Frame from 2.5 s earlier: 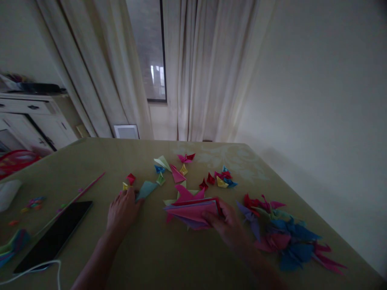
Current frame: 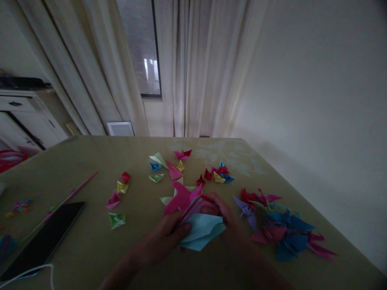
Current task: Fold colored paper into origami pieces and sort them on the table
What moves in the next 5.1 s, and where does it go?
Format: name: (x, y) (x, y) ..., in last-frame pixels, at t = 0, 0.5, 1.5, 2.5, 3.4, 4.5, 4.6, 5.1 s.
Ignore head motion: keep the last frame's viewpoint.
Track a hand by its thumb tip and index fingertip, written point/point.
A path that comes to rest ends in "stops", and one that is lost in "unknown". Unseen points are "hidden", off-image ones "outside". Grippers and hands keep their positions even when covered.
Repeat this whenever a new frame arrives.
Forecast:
stack of colored paper planes: (197, 209) (192, 200) (198, 217) (181, 251) (182, 256) stops
light blue paper plane: (203, 230) (200, 217) (200, 214) (187, 245) (184, 251) stops
yellow paper boat: (122, 188) (122, 188) (122, 188) hidden (194, 205) (213, 196) (226, 186) (221, 177)
pink paper boat: (114, 201) (114, 201) (114, 201) hidden (190, 217) (204, 204) (215, 187) (234, 177)
green paper boat: (117, 220) (117, 220) (117, 220) (117, 220) (117, 220) (117, 220) (122, 216) (141, 202)
left hand: (192, 225)/(191, 229) (186, 213)/(188, 200) (190, 226)/(195, 214) (134, 184)/(134, 179) (181, 211)/(186, 209) (173, 208)/(173, 192) (149, 202)/(148, 189) (149, 204)/(151, 200)
right hand: (203, 208)/(198, 199) (221, 197)/(210, 189) (212, 201)/(205, 197) (184, 260)/(183, 241) unknown

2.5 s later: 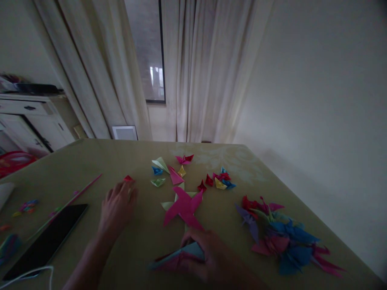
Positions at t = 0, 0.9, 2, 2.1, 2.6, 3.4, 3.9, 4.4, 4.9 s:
yellow paper boat: hidden (194, 211) (214, 202) (227, 192) (222, 183) stops
pink paper boat: hidden (190, 223) (204, 210) (216, 193) (235, 183) stops
green paper boat: (118, 224) (118, 224) (118, 224) (123, 221) (143, 206) (198, 215) (202, 219) (236, 189) (239, 199)
red paper boat: (129, 179) (129, 179) (129, 179) (129, 179) (129, 179) (127, 179) (134, 186) (174, 190) (195, 185)
left hand: (136, 188)/(136, 183) (182, 216)/(186, 215) (173, 214)/(174, 197) (150, 207)/(150, 194) (149, 209)/(151, 204) (138, 185)/(135, 178) (136, 183)/(136, 182) (173, 193)/(172, 183) (186, 183)/(188, 177)

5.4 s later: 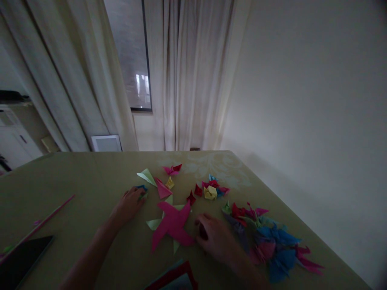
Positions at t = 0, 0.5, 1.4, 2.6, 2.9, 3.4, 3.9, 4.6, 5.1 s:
red paper boat: (207, 191) (225, 186) stops
green paper boat: (143, 196) (174, 203) (202, 212) (204, 212) (204, 211) (206, 210) (206, 210) (207, 205) (206, 180)
pink paper pinwheel: (173, 224) (173, 224) (179, 227) (172, 221) (179, 202) (169, 225) (170, 233) (170, 220) (178, 228)
left hand: (143, 197)/(146, 195) (179, 207)/(181, 198) (167, 205)/(169, 204) (165, 207)/(162, 209) (170, 201)/(169, 201) (156, 206)/(162, 208) (172, 217)/(167, 217) (164, 213)/(155, 219) (141, 196)/(143, 197)
right hand: (199, 239)/(195, 230) (209, 205)/(210, 193) (203, 207)/(201, 209) (204, 207)/(203, 208) (205, 207)/(203, 207) (208, 205)/(206, 206) (208, 205)/(206, 206) (209, 200)/(207, 200) (209, 202)/(210, 198)

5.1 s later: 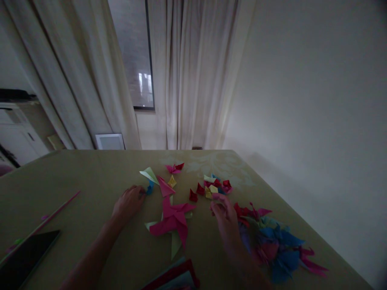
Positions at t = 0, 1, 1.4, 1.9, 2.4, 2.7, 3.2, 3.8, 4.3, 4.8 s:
stack of colored paper planes: (175, 277) (175, 277) (175, 277) (175, 277) (175, 277) (173, 289) outside outside (179, 262) (168, 237)
blue paper boat: (149, 188) (219, 188) (211, 174) stops
pink paper plane: (165, 187) (167, 189) (162, 191) (159, 184) (202, 224) (205, 214) (208, 210) (206, 209) (207, 210) (196, 240)
left hand: (144, 194)/(145, 195) (161, 194)/(169, 188) (155, 199)/(166, 191) (152, 181)/(154, 180) (182, 228)/(186, 215) outside/(167, 261) outside/(182, 270) outside/(186, 263) (186, 280)/(187, 255) (159, 251)/(164, 231)
right hand: (212, 201)/(212, 197) (217, 196)/(218, 189) (206, 204)/(205, 202) (205, 209)/(203, 206) (205, 220)/(200, 220) (210, 209)/(210, 207) (214, 204)/(214, 205) (215, 203)/(213, 203) (216, 205)/(214, 203) (201, 225)/(202, 225)

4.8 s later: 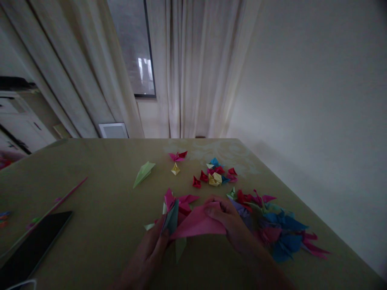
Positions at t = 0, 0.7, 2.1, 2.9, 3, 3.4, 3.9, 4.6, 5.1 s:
stack of colored paper planes: (172, 219) (182, 237) (183, 268) (168, 266) (168, 266) (168, 266) (176, 269) (190, 271) (184, 262)
pink paper plane: (200, 223) (194, 229) hidden hidden hidden hidden hidden hidden hidden
light green paper plane: (144, 172) (144, 172) (144, 172) (147, 171) (149, 172) (198, 217) (206, 207) (208, 205) (181, 239)
left hand: (164, 231)/(169, 214) (186, 271)/(184, 219) (179, 287)/(188, 249) (140, 182)/(137, 181) (137, 182)/(137, 183) (161, 213)/(167, 211) (175, 284)/(178, 249) (193, 257)/(183, 252) (168, 242)/(176, 230)
right hand: (205, 210)/(206, 210) (182, 228)/(187, 214) (185, 213)/(185, 199) (185, 212)/(181, 208) (185, 212)/(181, 209) (190, 223)/(188, 198) (199, 205)/(200, 209) (202, 205)/(205, 202) (182, 246)/(178, 238)

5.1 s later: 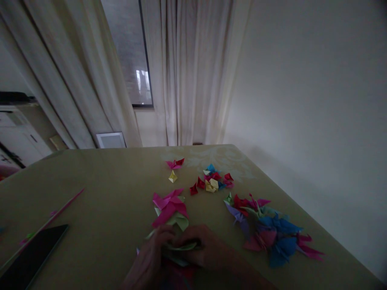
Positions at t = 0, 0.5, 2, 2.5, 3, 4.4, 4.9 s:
light green paper plane: (178, 249) (170, 234) (170, 234) (170, 234) (170, 234) (171, 234) (173, 237)
pink paper crane: (175, 164) (175, 164) (175, 164) (175, 164) (179, 163) (254, 205) (254, 205)
left hand: (166, 253)/(174, 239) (173, 195)/(174, 192) unknown
right hand: (180, 255)/(175, 247) (192, 219)/(201, 238) (192, 193)/(193, 189) (195, 160)/(192, 166) (244, 204)/(240, 194) (177, 239)/(182, 221) (182, 238)/(182, 239)

